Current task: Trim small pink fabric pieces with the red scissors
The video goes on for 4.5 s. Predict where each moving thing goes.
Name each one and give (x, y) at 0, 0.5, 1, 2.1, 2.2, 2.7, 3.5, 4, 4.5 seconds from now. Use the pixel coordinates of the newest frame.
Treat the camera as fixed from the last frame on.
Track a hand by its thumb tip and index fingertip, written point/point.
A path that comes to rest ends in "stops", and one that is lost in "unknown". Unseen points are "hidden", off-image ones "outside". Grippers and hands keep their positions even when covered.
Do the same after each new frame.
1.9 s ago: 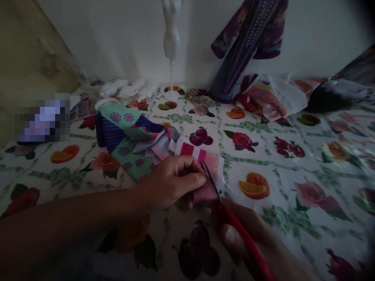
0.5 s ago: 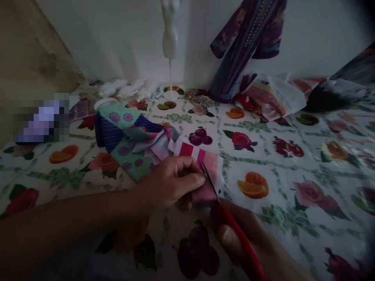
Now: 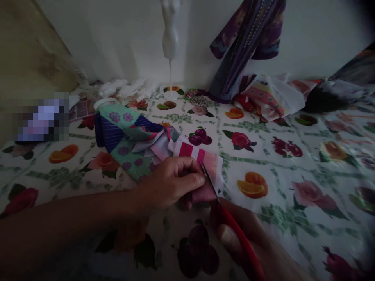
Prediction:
red-handled scissors: (224, 214) (225, 216) (224, 215) (246, 188) (247, 188) (249, 192) (272, 197) (262, 197) (260, 199)
small pink fabric piece: (202, 190) (203, 191) (203, 192) (208, 192) (209, 194) (214, 201) (213, 190) (217, 204) (210, 201)
left hand: (211, 177)/(200, 184) (209, 176)/(202, 185) (209, 178)/(201, 185) (214, 176)/(206, 182) (215, 177)/(209, 183) (213, 179)/(213, 178) (193, 157)/(194, 160) (218, 211)/(208, 203) (208, 165)/(211, 177)
right hand: (210, 221)/(192, 212) (212, 222)/(195, 208) (207, 227)/(216, 239) (230, 188)/(226, 203) unknown

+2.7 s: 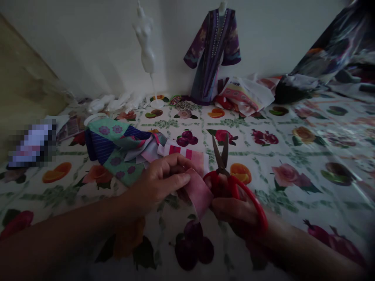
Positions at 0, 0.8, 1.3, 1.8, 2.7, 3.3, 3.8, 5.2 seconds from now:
red-handled scissors: (227, 180) (242, 180) (238, 182) (236, 184) (248, 191) (231, 194) (222, 186) (205, 198)
small pink fabric piece: (199, 193) (195, 183) (202, 195) (194, 193) (208, 198) (195, 182) (192, 178) (179, 164)
left hand: (195, 173)/(195, 173) (176, 157)/(177, 159) (201, 200)/(195, 196) (188, 162)/(194, 172) (218, 233)/(220, 238) (204, 190)/(205, 192) (199, 181)/(199, 182) (192, 170)/(185, 159)
right hand: (210, 201)/(208, 194) (215, 197)/(220, 193) (214, 201)/(218, 194) (209, 199)/(211, 193) (211, 202)/(215, 199) (203, 208)/(216, 208) (199, 200)/(214, 207) (198, 214)/(204, 228)

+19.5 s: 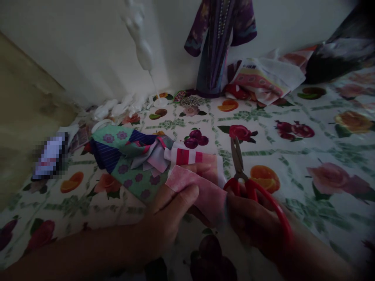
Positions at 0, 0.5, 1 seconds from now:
red-handled scissors: (246, 186) (241, 192) (236, 198)
small pink fabric piece: (199, 193) (197, 213) (202, 211)
left hand: (196, 185)/(204, 169) (198, 181)/(209, 184) (200, 176)/(210, 181)

